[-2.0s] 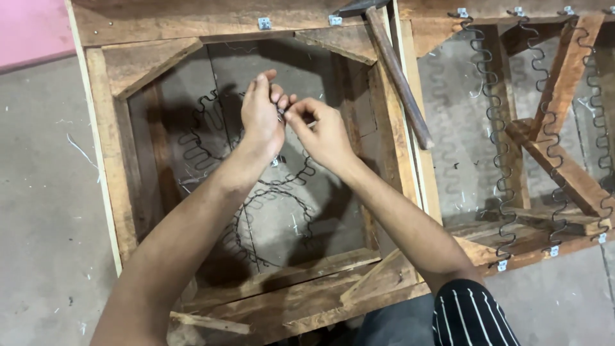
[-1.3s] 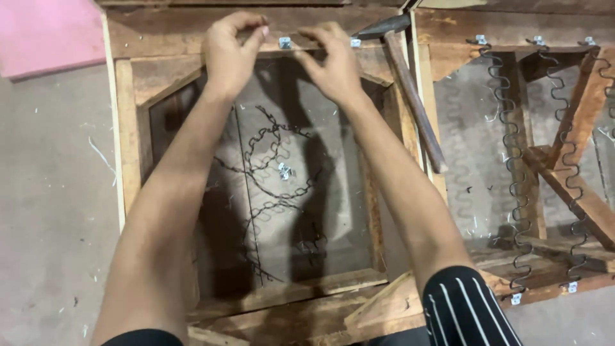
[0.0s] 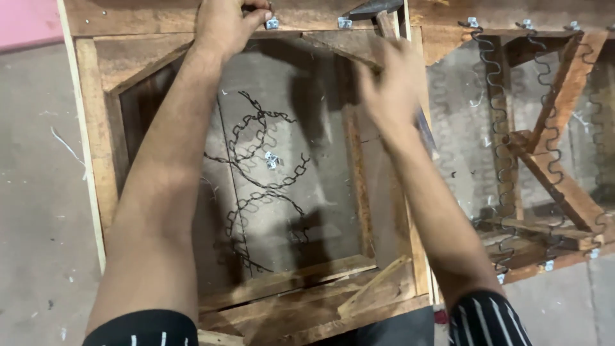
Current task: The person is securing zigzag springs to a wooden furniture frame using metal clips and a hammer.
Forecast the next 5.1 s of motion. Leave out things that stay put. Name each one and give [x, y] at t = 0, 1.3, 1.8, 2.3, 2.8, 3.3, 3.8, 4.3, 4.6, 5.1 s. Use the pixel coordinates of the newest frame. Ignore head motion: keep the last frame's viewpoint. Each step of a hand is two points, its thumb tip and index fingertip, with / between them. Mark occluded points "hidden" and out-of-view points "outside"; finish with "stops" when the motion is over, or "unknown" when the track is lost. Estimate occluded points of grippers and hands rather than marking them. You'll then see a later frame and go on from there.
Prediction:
wooden-handled hammer: [406, 82] [342, 60] [359, 39] [362, 49] [335, 61] [314, 62] [325, 57] [321, 51] [319, 51] [333, 32]
left hand: [269, 14]/[264, 5] [284, 27]/[262, 4] [281, 28]/[261, 2] [282, 29]/[260, 5] [278, 28]/[272, 7] [279, 30]/[260, 15] [281, 27]/[267, 12] [280, 21]/[265, 9] [276, 22]/[261, 7] [276, 24]/[266, 8]
right hand: [356, 68]/[373, 44] [348, 69]/[345, 92] [355, 55]/[342, 77] [372, 31]/[356, 57] [338, 65]/[335, 83] [318, 72]/[319, 91] [328, 69]/[323, 87] [338, 44]/[334, 69] [340, 41]/[335, 65] [332, 44]/[328, 69]

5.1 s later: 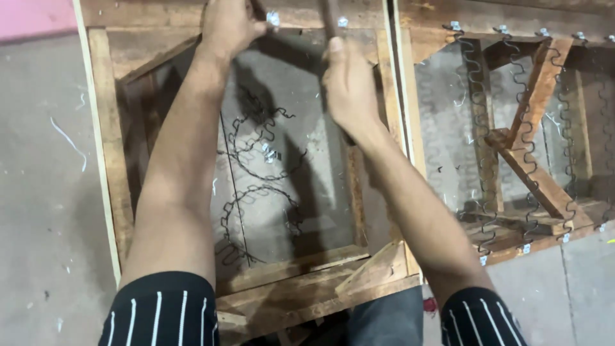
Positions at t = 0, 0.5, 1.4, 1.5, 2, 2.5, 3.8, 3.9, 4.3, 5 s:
wooden-handled hammer: [334, 38] [319, 65] [317, 65] [329, 52] [389, 73] [360, 49] [350, 56] [355, 59] [352, 56] [356, 77]
right hand: [331, 50]/[326, 73] [325, 63]/[322, 78] [327, 58]/[325, 78] [332, 56]/[330, 78] [381, 76]/[394, 77] [353, 65]/[355, 17] [339, 71]/[342, 31] [352, 72]/[342, 25] [351, 73]/[343, 18] [350, 90]/[359, 43]

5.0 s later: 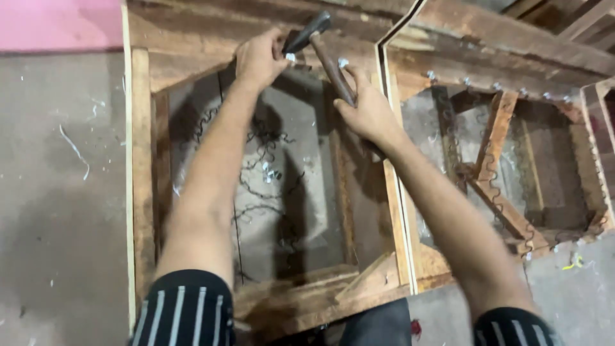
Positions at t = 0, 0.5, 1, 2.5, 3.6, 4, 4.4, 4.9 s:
wooden-handled hammer: [346, 91] [378, 115] [389, 102] [389, 99] [291, 159] [309, 149] [313, 154] [307, 164]
small metal spring clip: hidden hidden hidden [191, 12] [200, 27] stops
small nail: hidden hidden hidden hidden [270, 164] [285, 157] [244, 92] [193, 10]
left hand: [291, 61]/[284, 45] [260, 164]/[263, 161] [238, 79]/[232, 71] [188, 19]/[184, 3] [262, 136]/[272, 133] [275, 153]/[277, 150] [261, 123]/[264, 119] [194, 15]/[189, 10]
right hand: [341, 102]/[347, 64] [365, 119]/[380, 96] [374, 114]/[392, 97] [377, 112]/[393, 93] [272, 170]/[273, 173] [291, 158]/[292, 167] [296, 160]/[299, 167] [290, 168]/[294, 174]

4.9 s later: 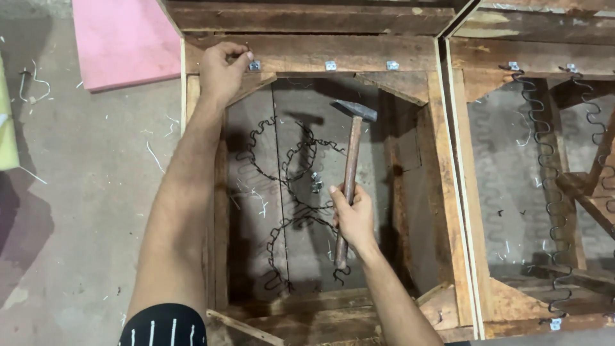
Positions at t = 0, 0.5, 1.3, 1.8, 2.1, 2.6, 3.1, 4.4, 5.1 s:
wooden-handled hammer: [349, 185] [346, 178] [297, 96] [300, 77] [297, 77] [302, 77] [304, 78] [376, 145] [459, 174]
curled zigzag spring: [310, 175] [310, 175] [310, 175] [310, 175] [310, 175] [310, 175] [310, 175] [310, 175] [301, 164]
small nail: [249, 49] [248, 51] [258, 54] [260, 58] [260, 58] hidden hidden hidden hidden
left hand: [249, 53]/[246, 49] [249, 55]/[246, 50] [253, 57]/[251, 51] [257, 67]/[249, 55] [261, 69]/[242, 55] [260, 70]/[240, 51] [257, 75]/[234, 61] [229, 80]/[221, 73] [317, 200]/[317, 199]
right hand: [331, 189]/[336, 194] [330, 188]/[332, 188] [298, 98]/[300, 114] [301, 78]/[302, 101] [301, 77]/[301, 101] [307, 86]/[303, 105] [304, 81]/[307, 101] [374, 144]/[368, 164] [447, 181]/[438, 185]

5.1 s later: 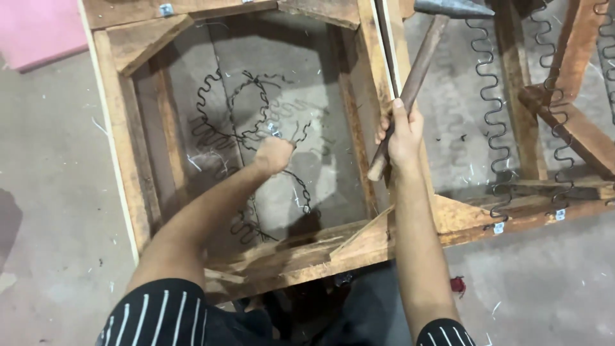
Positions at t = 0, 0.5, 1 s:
curled zigzag spring: [264, 115] [322, 64] [332, 66]
left hand: [286, 150]/[287, 151] [331, 64]/[335, 74] [344, 43]/[347, 59]

